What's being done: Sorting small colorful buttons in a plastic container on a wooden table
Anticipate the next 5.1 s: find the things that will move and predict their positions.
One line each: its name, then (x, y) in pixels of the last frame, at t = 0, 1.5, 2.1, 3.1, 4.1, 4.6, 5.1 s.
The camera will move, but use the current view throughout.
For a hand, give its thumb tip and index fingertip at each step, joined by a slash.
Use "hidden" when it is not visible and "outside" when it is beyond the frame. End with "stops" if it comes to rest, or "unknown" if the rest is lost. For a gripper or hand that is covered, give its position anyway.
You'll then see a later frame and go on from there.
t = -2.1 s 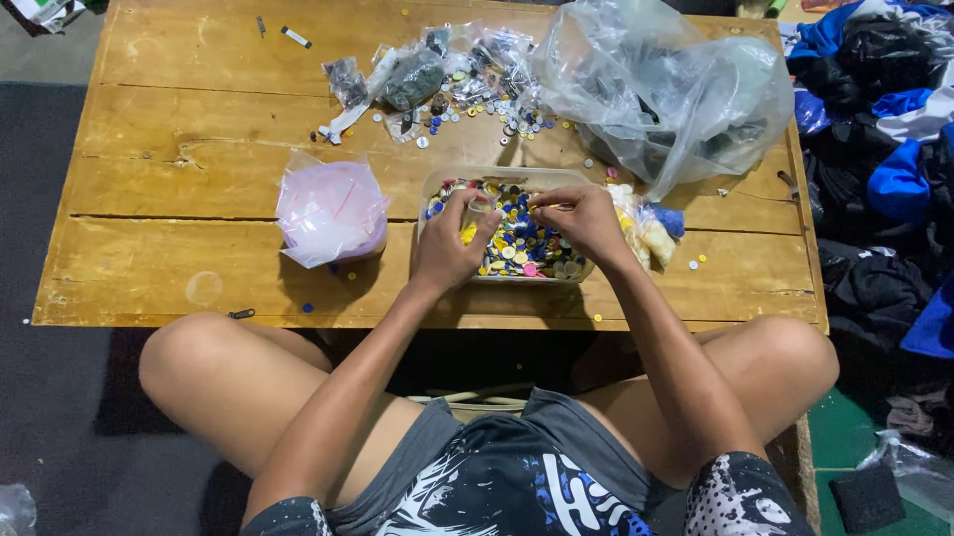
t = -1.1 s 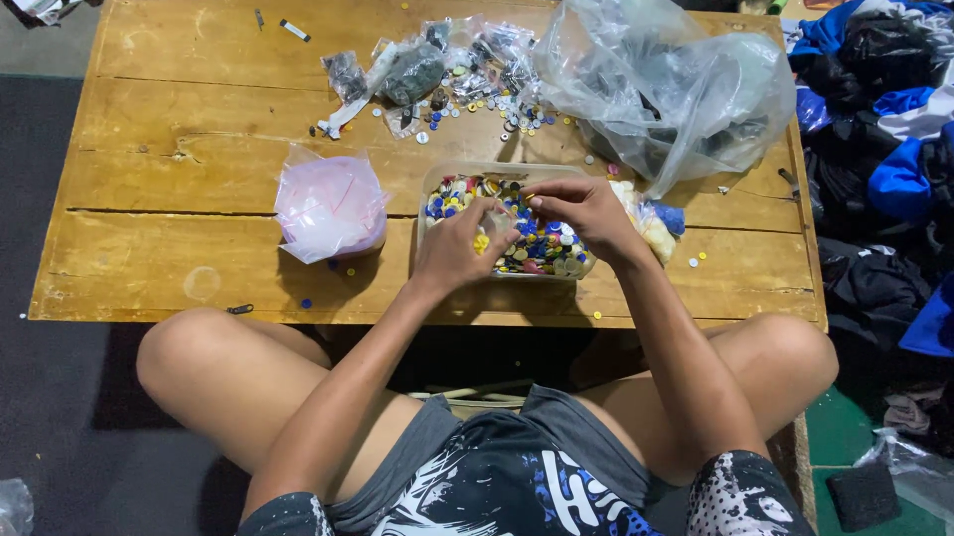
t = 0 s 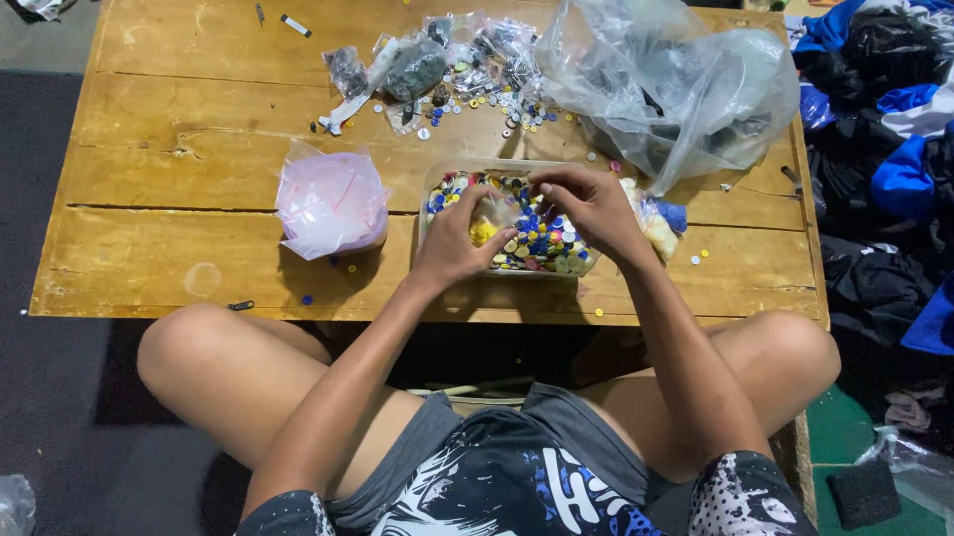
small clear bag of yellow buttons: (489, 220) (481, 203) (482, 202) (496, 218) (492, 211) stops
handful of yellow buttons: hidden (523, 212) (523, 209) (537, 197) hidden hidden hidden
left hand: (511, 238)/(500, 199) (497, 208)/(483, 189) (499, 212)/(485, 192) (514, 229)/(500, 201) (508, 220)/(494, 197) stops
right hand: (543, 186)/(530, 174) (531, 215)/(522, 200) (528, 216)/(524, 195) (537, 199)/(534, 168) (526, 230)/(512, 218) (540, 214)/(528, 195) (513, 247)/(500, 239)

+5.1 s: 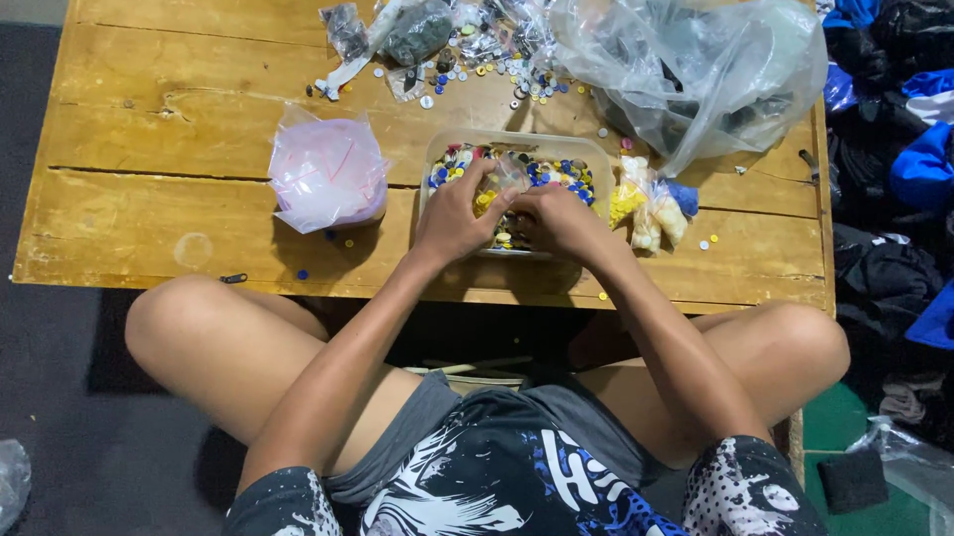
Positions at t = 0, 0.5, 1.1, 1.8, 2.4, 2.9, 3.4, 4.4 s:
small clear bag of yellow buttons: (496, 186) (495, 186) (508, 201) (508, 198) (478, 178) (478, 181) stops
left hand: (516, 194)/(503, 171) (517, 193)/(502, 172) (520, 216)/(514, 186) (518, 210)/(515, 183) (511, 178)/(495, 152) (509, 174)/(495, 152) (509, 178)/(497, 156) (512, 182)/(500, 158)
right hand: (517, 226)/(505, 217) (543, 184)/(529, 174) (548, 190)/(538, 171) (558, 175)/(541, 161) (513, 191)/(536, 167) (524, 207)/(517, 179) (555, 178)/(543, 162) (549, 192)/(538, 181)

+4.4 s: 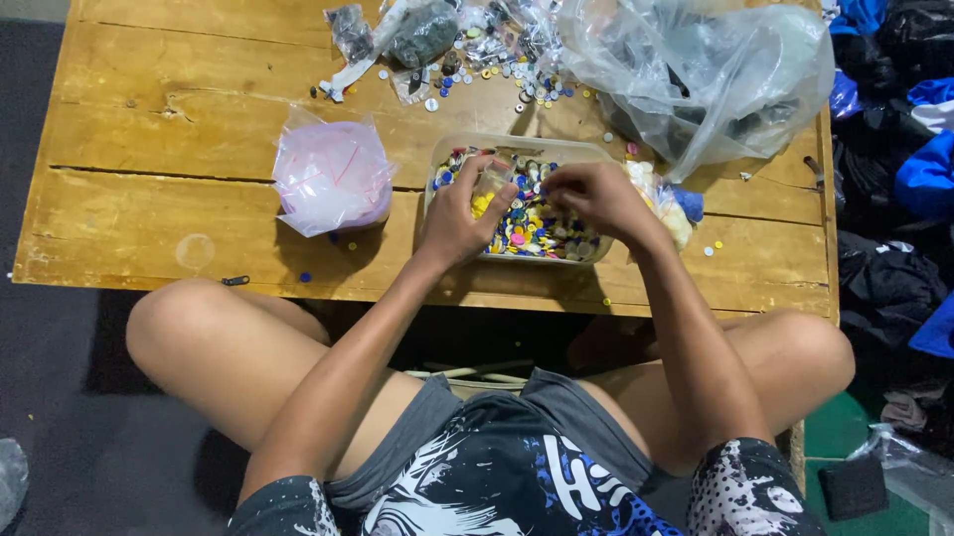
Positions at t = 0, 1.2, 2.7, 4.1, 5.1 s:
small clear bag of yellow buttons: (487, 192) (510, 202) (513, 207) (508, 208) (470, 178)
left hand: (518, 189)/(505, 164) (532, 215)/(519, 181) (532, 229)/(524, 182) (528, 221)/(519, 187) (496, 166)/(483, 148)
right hand: (553, 198)/(543, 187) (551, 187)/(547, 172) (551, 179)/(534, 160) (571, 185)/(555, 172) (546, 203)/(535, 188)

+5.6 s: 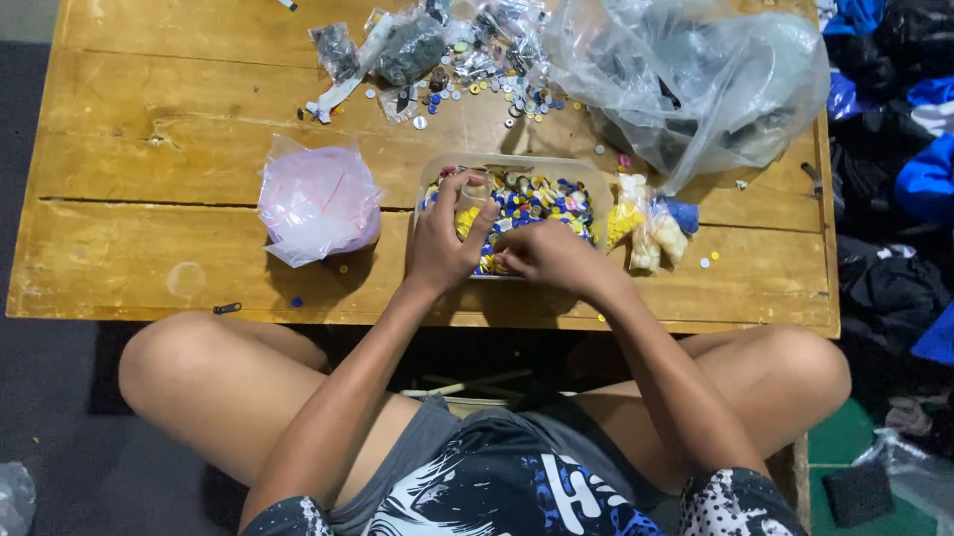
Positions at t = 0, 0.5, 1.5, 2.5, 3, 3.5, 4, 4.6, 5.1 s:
right hand: (507, 261)/(497, 258) (502, 269)/(482, 262) (531, 226)/(503, 219) (513, 270)/(485, 262) (482, 272)/(486, 262) (477, 272)/(497, 266) (517, 226)/(493, 221) (502, 239)/(491, 226) (535, 209)/(525, 198)

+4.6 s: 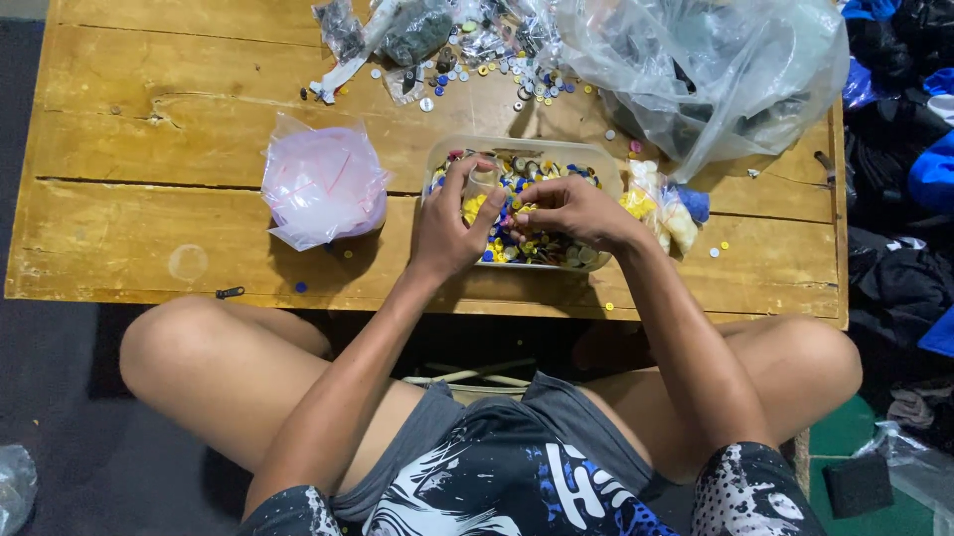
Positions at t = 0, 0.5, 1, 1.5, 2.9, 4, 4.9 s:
small clear bag of yellow buttons: (477, 198) (477, 199) (478, 199) (479, 199) (511, 223) stops
handful of yellow buttons: (526, 213) (536, 208) (541, 195) (549, 192) (539, 198) (547, 190) (560, 185)
left hand: (508, 190)/(493, 164) (507, 192)/(492, 164) (507, 195)/(492, 167) (508, 196)/(493, 170) (535, 234)/(522, 196) stops
right hand: (512, 224)/(500, 210) (546, 194)/(535, 183) (525, 192)/(526, 193) (544, 195)/(535, 182) (543, 198)/(535, 186) (538, 195)/(531, 181) (563, 190)/(546, 169)

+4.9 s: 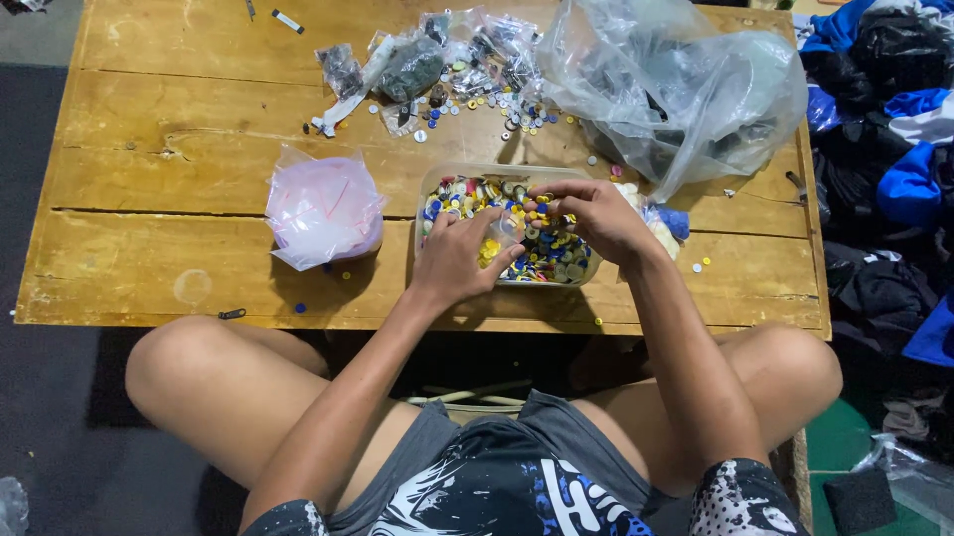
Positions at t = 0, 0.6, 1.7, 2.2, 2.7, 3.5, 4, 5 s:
handful of yellow buttons: (544, 205) (544, 208) (518, 218) (511, 225) (517, 216) (536, 220) (547, 222) (536, 211)
right hand: (546, 211)/(531, 191) (541, 214)/(530, 198) (527, 218)/(521, 218) (517, 230)/(510, 227) (523, 211)/(514, 219) (528, 221)/(524, 224) (539, 207)/(527, 198) (534, 206)/(527, 194)

